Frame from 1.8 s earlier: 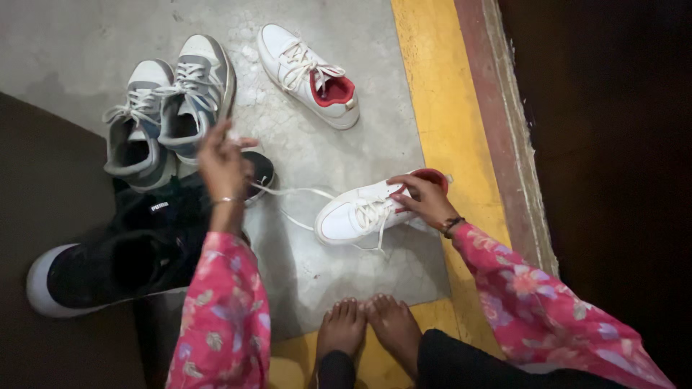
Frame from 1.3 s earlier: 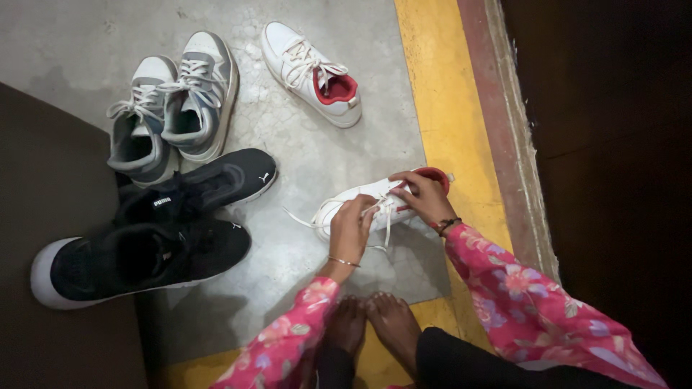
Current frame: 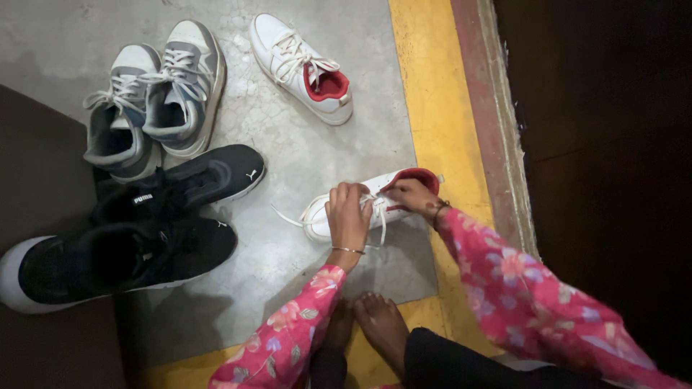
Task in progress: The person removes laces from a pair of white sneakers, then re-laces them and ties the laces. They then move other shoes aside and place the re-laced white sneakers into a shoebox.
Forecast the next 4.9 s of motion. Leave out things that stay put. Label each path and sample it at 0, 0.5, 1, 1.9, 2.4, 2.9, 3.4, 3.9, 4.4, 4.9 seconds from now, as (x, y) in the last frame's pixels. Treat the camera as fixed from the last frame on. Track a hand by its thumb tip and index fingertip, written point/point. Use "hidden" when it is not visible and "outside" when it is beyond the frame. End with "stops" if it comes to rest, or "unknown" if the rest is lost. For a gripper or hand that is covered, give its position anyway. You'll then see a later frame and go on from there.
white sneaker with red lining: (372, 203) (371, 204) (373, 203) (381, 202) (370, 205) (365, 205) (349, 206) stops
white shoelace: (376, 207) (376, 208) (399, 189) (386, 195) (348, 194) (317, 191) (345, 191) stops
left hand: (372, 202)/(366, 190) (372, 205)/(364, 191) (366, 208)/(355, 185) (368, 205)/(358, 184) (283, 139)/(297, 141) (178, 136)/(187, 131) (349, 197)/(351, 193) (361, 202)/(354, 201) (366, 204)/(359, 206) (368, 205)/(362, 204)
right hand: (361, 306)/(361, 295) (359, 313)/(359, 309) (357, 315)/(358, 309) (358, 315)/(358, 305) stops

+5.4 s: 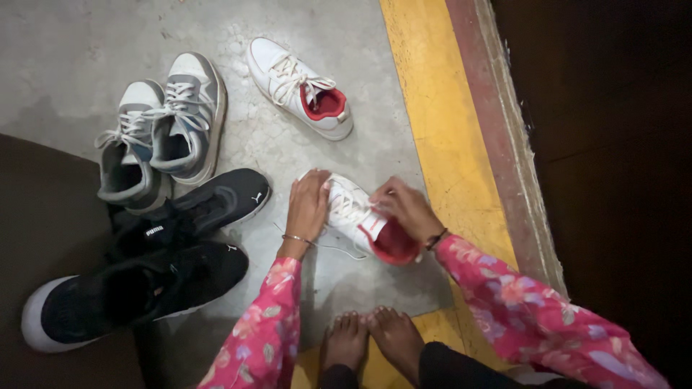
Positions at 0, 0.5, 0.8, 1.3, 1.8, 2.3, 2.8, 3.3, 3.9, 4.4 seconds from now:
white sneaker with red lining: (359, 216) (389, 180) (389, 179) (398, 178) (395, 186) (391, 185) (390, 187) (386, 188) (402, 184) (404, 179)
white shoelace: (348, 209) (391, 178) (390, 178) (439, 127) (394, 184) (392, 182) (394, 188) (389, 196) (347, 174) (367, 194)
left hand: (326, 184)/(327, 173) (360, 212)/(354, 190) (375, 215)/(361, 175) (367, 212)/(360, 175) (365, 212)/(362, 175) (363, 213)/(360, 175) (407, 208)/(394, 199) (401, 218)/(395, 219) (235, 162)/(248, 148) (289, 158)/(297, 156)

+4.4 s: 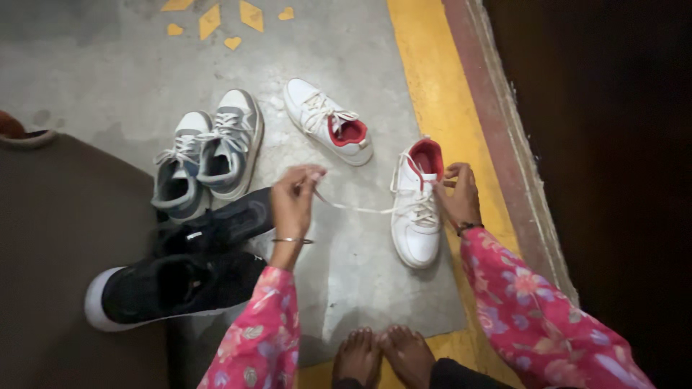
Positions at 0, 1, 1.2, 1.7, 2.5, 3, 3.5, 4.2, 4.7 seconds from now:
white sneaker with red lining: (418, 203) (408, 214) (408, 215) (402, 214) (413, 205) (411, 204) (413, 202) (396, 209) (396, 216)
white shoelace: (384, 209) (385, 190) (385, 190) (410, 214) (448, 200) (412, 212) (422, 200) (398, 208) (400, 214)
left hand: (317, 174)/(323, 173) (422, 199)/(424, 189) (424, 199)/(425, 191) (419, 195)/(424, 188) (411, 196)/(419, 173) (390, 201)/(406, 181) (402, 207)/(394, 193) (381, 197)/(380, 198) (382, 197)/(382, 197)
right hand: (387, 351)/(385, 341) (400, 344)/(405, 345) (399, 343)/(398, 336) (397, 348)/(396, 338) (396, 339)/(392, 327) (400, 338)/(398, 328) (447, 192)/(447, 176) (411, 192)/(408, 177) (403, 196)/(408, 192)

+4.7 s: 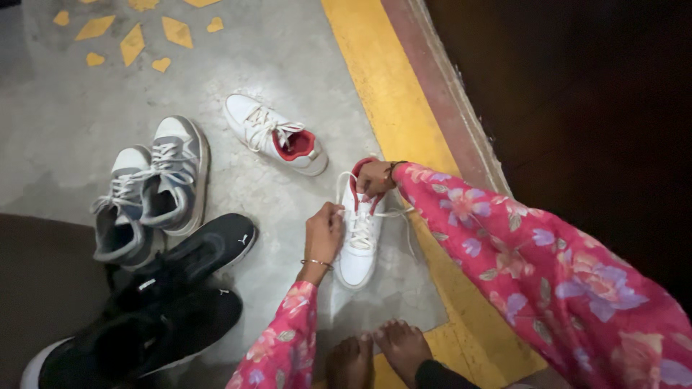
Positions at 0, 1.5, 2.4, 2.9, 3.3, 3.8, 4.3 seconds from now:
white shoelace: (361, 224) (293, 218) (353, 229) (355, 220) (348, 243) (359, 229) (366, 221)
left hand: (340, 210)/(340, 209) (127, 218)/(126, 209) (296, 211)/(298, 207) (351, 190)/(348, 187) (339, 116)/(352, 106) (336, 192)/(337, 190) (365, 208)/(364, 205)
right hand: (367, 200)/(371, 195) (361, 201)/(360, 199) (337, 177)/(337, 175) (352, 138)/(336, 139) (345, 91)/(343, 88) (378, 182)/(389, 195) (382, 201)/(377, 213)

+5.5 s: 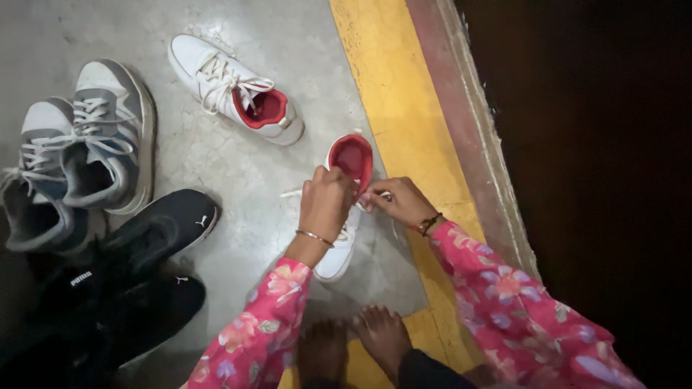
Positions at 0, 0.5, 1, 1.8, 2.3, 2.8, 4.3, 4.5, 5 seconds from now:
white sneaker with red lining: (343, 207) (356, 207) (349, 201) (345, 202) (345, 201) (336, 202) (313, 222) (313, 217) (321, 217)
white shoelace: (351, 211) (375, 203) (391, 175) (364, 189) (371, 181) (345, 202) (301, 215) (288, 218) (251, 227)
left hand: (350, 194)/(355, 188) (358, 191)/(349, 192) (334, 187)/(328, 186) (329, 190)/(327, 193) (325, 195)/(328, 185) (309, 195)/(316, 190) (241, 171)/(253, 165) (197, 169)/(211, 160) (19, 155)/(54, 141)
right hand: (367, 196)/(365, 200) (430, 183)/(433, 200) (513, 145)/(512, 156) (420, 146)/(421, 146) (450, 134)/(455, 134) (355, 199)/(358, 188) (306, 176)/(286, 169) (314, 188)/(297, 187) (339, 188)/(341, 182)

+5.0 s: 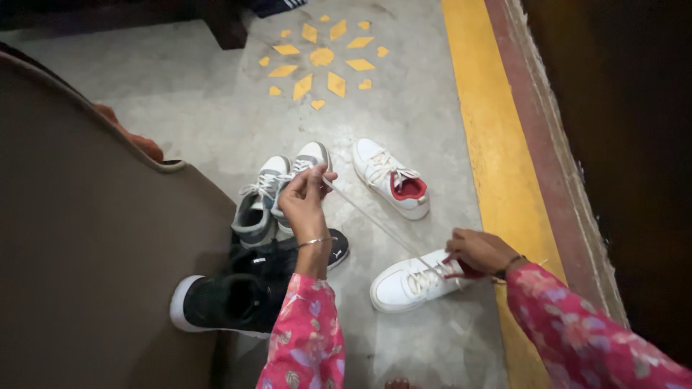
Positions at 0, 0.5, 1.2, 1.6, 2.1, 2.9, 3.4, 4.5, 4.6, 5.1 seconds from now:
white shoelace: (400, 246) (404, 266) (418, 259) (418, 260) (419, 258) (434, 263) (445, 268) (435, 265) (431, 262) (428, 258)
left hand: (315, 168)/(325, 167) (351, 189)/(353, 187) (441, 277)/(433, 277) (442, 276)/(436, 274) (443, 274)/(435, 272) (430, 272)/(425, 274) (430, 270)/(425, 274) (416, 254)/(415, 262) (418, 261)/(414, 259) (445, 281)/(442, 268)
right hand: (451, 258)/(453, 255) (449, 278)/(446, 268) (452, 271)/(448, 266) (451, 271)/(446, 266) (447, 274)/(444, 266) (473, 261)/(471, 264) (522, 261)/(520, 262) (483, 269)/(476, 257) (456, 279)/(453, 265) (454, 278)/(453, 269)

